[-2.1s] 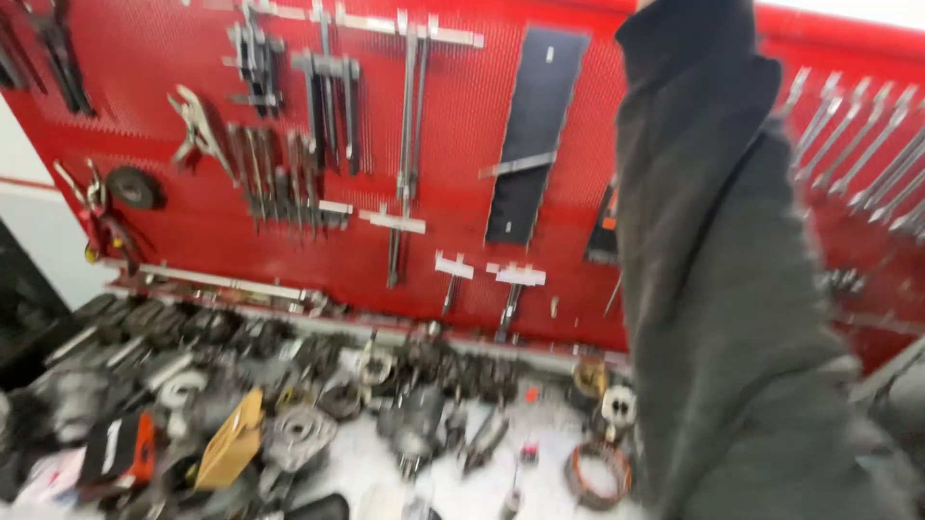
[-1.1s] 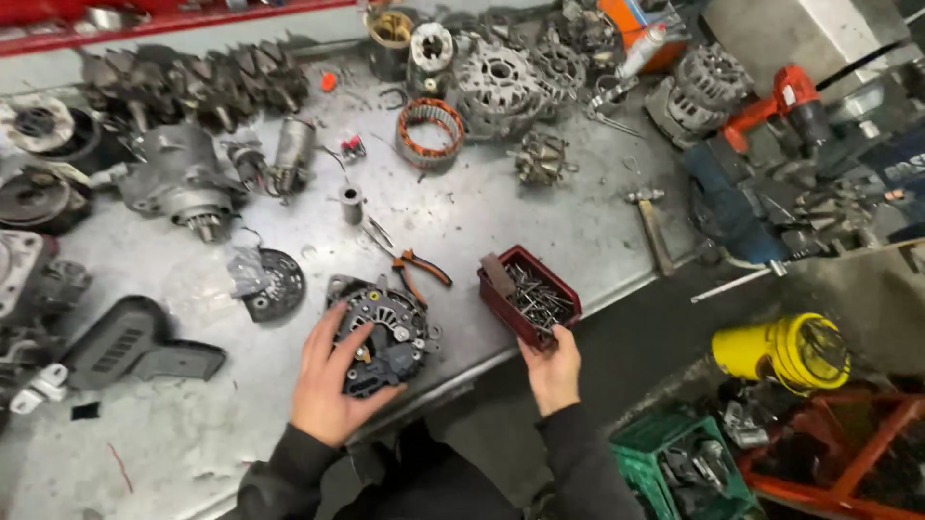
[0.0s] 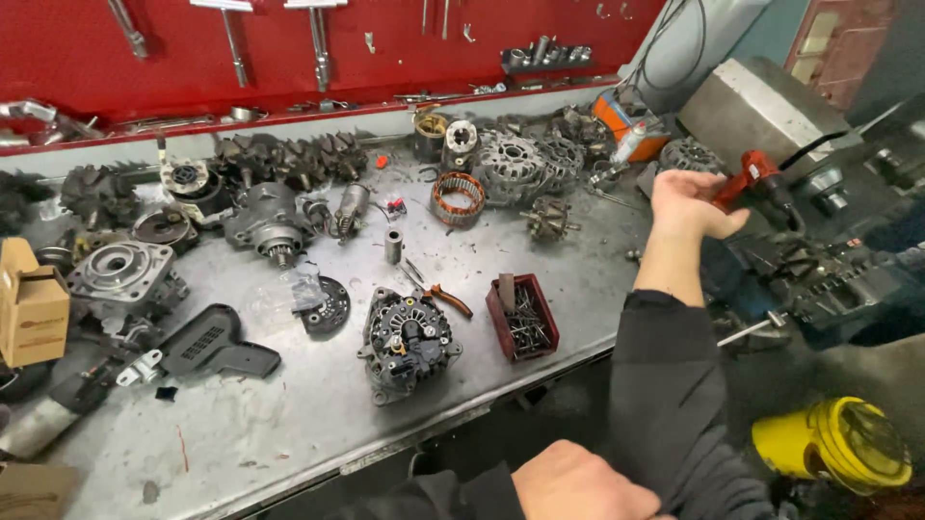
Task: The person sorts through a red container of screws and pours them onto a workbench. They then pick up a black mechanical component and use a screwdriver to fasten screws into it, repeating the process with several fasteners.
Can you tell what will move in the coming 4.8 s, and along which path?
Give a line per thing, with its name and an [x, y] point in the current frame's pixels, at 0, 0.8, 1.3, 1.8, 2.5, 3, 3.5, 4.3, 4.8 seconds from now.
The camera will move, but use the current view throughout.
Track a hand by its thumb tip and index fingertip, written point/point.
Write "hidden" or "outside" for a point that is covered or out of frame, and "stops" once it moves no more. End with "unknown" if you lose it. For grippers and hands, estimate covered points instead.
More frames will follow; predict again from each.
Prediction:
red plastic container: [522, 318] [522, 318] [522, 318] [522, 318] [530, 307] [526, 299] [521, 289] [518, 286] [518, 276]
brown sandpaper strip: [506, 292] [506, 292] [506, 292] [506, 292] [526, 251] [505, 210] stops
left hand: [632, 519]/[594, 516] [173, 126]/[187, 151] [325, 421]/[321, 427] unknown
right hand: [761, 196]/[739, 176] outside/[351, 517] unknown

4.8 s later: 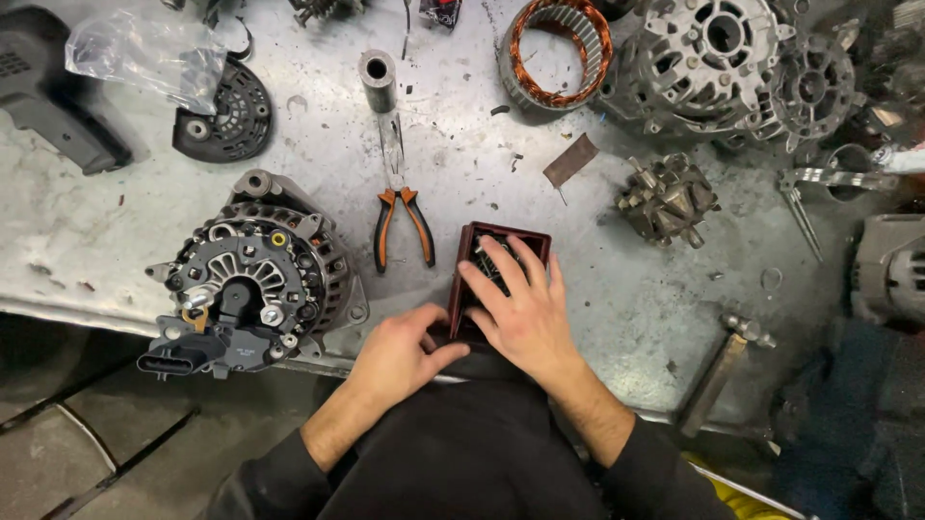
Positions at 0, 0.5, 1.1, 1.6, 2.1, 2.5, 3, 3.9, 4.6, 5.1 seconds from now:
red plastic container: [491, 274] [488, 279] [488, 280] [486, 288] [486, 290] [487, 291] [497, 293] stops
right hand: [474, 316]/[468, 265] [470, 311]/[471, 284] [487, 317]/[498, 307] [474, 269]/[478, 239] [482, 262]/[485, 251] [478, 274]/[478, 263] [512, 292]/[509, 281] [502, 300]/[492, 287] [499, 288]/[495, 283] [500, 301]/[499, 300]

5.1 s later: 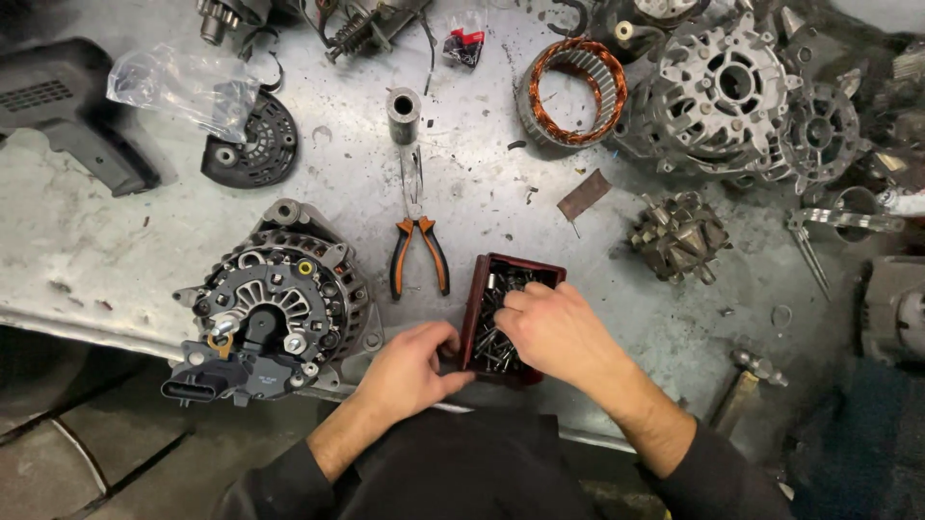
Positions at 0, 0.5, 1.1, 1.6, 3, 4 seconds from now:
single dark screw: hidden hidden [543, 327] [550, 327] [563, 337] [549, 336]
left hand: [469, 378]/[453, 348] [482, 334]/[475, 330] [482, 326]/[478, 321] [499, 326]/[490, 315] [491, 330]/[477, 315] [494, 316]/[483, 297]
right hand: [515, 331]/[513, 330] [519, 341]/[519, 331] [549, 336]/[552, 328] [550, 335]/[553, 326] [561, 341]/[562, 332] [545, 343]/[548, 333]

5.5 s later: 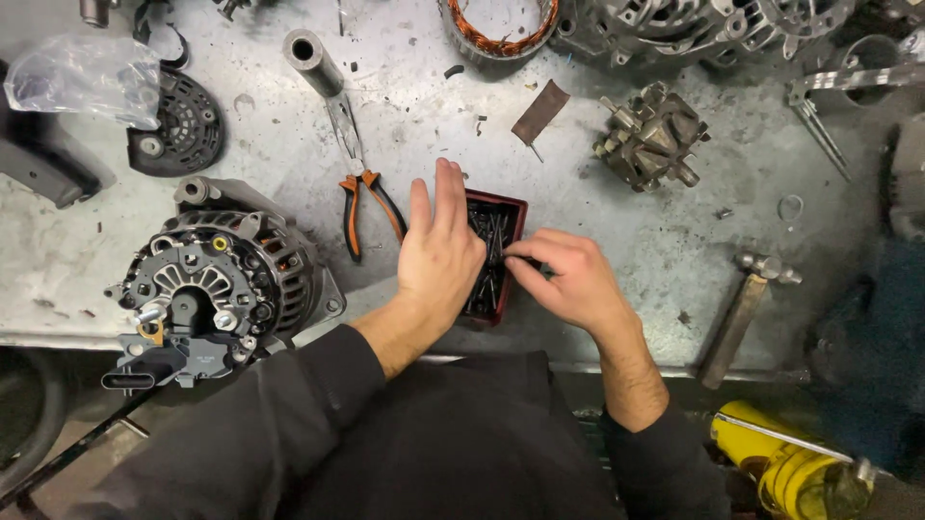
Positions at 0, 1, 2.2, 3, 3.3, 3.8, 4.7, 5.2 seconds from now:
red plastic container: [491, 257] [491, 257] [548, 268] [552, 286] [549, 267] [561, 278] stops
pile of dark screws: [491, 253] [491, 253] [512, 235] [491, 227] stops
single dark screw: [513, 257] [475, 247] hidden hidden hidden [419, 304] [472, 372] [480, 354]
left hand: [458, 243]/[444, 216] [467, 271]/[464, 260] [478, 270]/[475, 248] [507, 337]/[510, 313] [513, 341]/[521, 328] [411, 312]/[409, 295] [471, 389]/[466, 368] [473, 366]/[474, 349]
right hand: [513, 262]/[512, 252] [491, 263]/[487, 230] [613, 238]/[589, 216] [612, 278]/[617, 257] [613, 282]/[623, 260] [640, 283]/[637, 263] [482, 377]/[483, 358] [489, 350]/[488, 335]

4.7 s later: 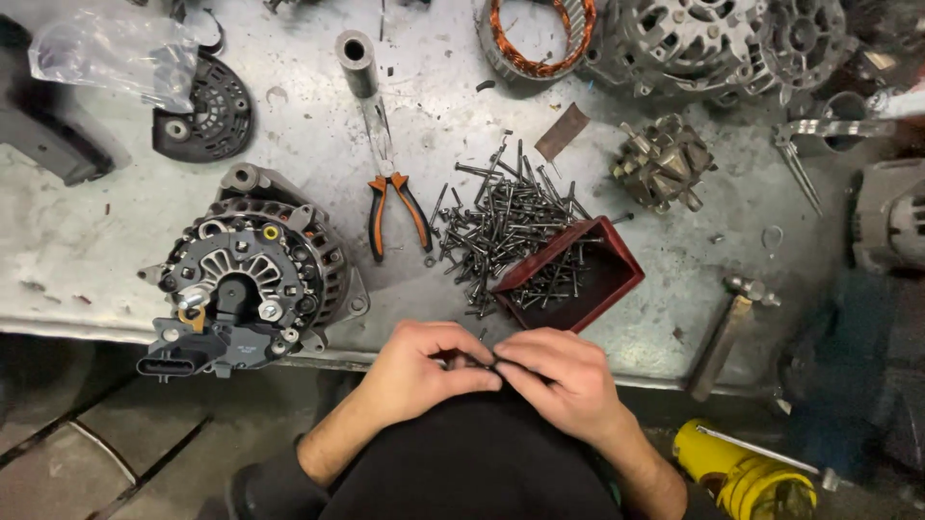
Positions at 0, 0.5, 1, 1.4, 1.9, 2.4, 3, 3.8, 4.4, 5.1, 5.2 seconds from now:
single dark screw: [493, 363] [499, 347] [509, 369] [498, 367] [501, 350] [482, 352] [486, 365] [488, 371] [504, 365] [425, 348] [440, 323]
left hand: [490, 380]/[486, 360] [494, 358]/[493, 342] [457, 362]/[461, 356] [478, 372]/[481, 364] [452, 322]/[449, 308] [478, 366]/[483, 344] [471, 373]/[473, 358] [475, 309]/[464, 309] [479, 359]/[494, 361] [382, 380]/[403, 356] [341, 386]/[368, 365]
right hand: [504, 368]/[506, 349] [507, 344]/[506, 330] [526, 383]/[525, 368] [507, 372]/[508, 358] [493, 356]/[497, 338] [497, 356]/[485, 348] [502, 378]/[491, 356] [494, 399]/[493, 373] [509, 369]/[510, 357] [460, 347]/[453, 323] [453, 336]/[444, 316]

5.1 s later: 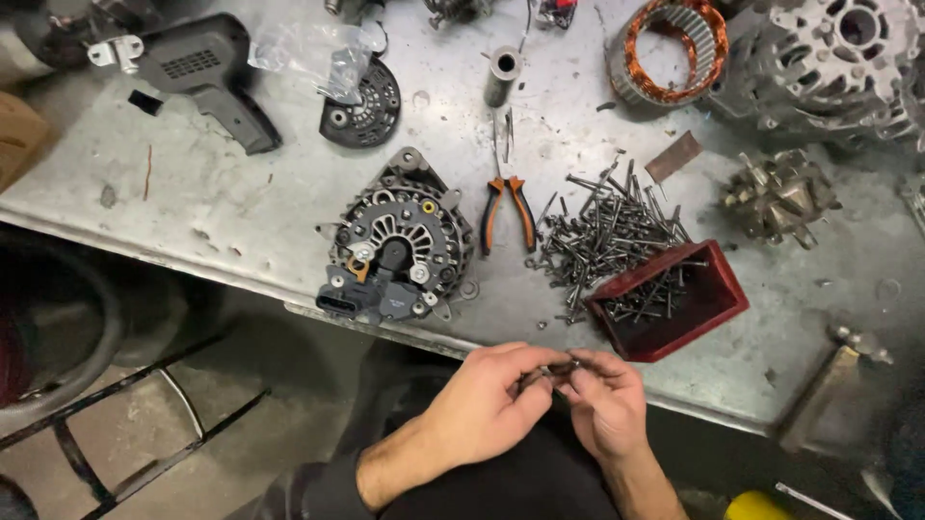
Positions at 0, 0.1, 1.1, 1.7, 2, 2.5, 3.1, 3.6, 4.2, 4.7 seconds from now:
alternator with black rear assembly: [396, 246] [396, 246] [397, 262] [396, 265] [390, 265] [376, 273] [322, 286] [322, 286] [373, 295] [373, 274]
single dark screw: [564, 368] [564, 351] [352, 260] hidden hidden hidden [386, 281] [382, 295] [456, 322] [442, 287]
left hand: [546, 385]/[566, 367] [524, 380]/[551, 365] [382, 337]/[366, 215] [375, 332]/[367, 239] [373, 334]/[369, 244] [371, 337]/[361, 230] [332, 291]/[364, 274] [337, 357]/[374, 252] [361, 336]/[391, 241] [391, 325]/[385, 252]
right hand: [582, 378]/[577, 354] [576, 366]/[569, 345] [373, 290]/[371, 275] [344, 277]/[335, 259] [352, 271]/[346, 264] [342, 281]/[348, 253] [383, 300]/[378, 296] [387, 314]/[396, 298] [460, 334]/[458, 313] [442, 310]/[451, 293]

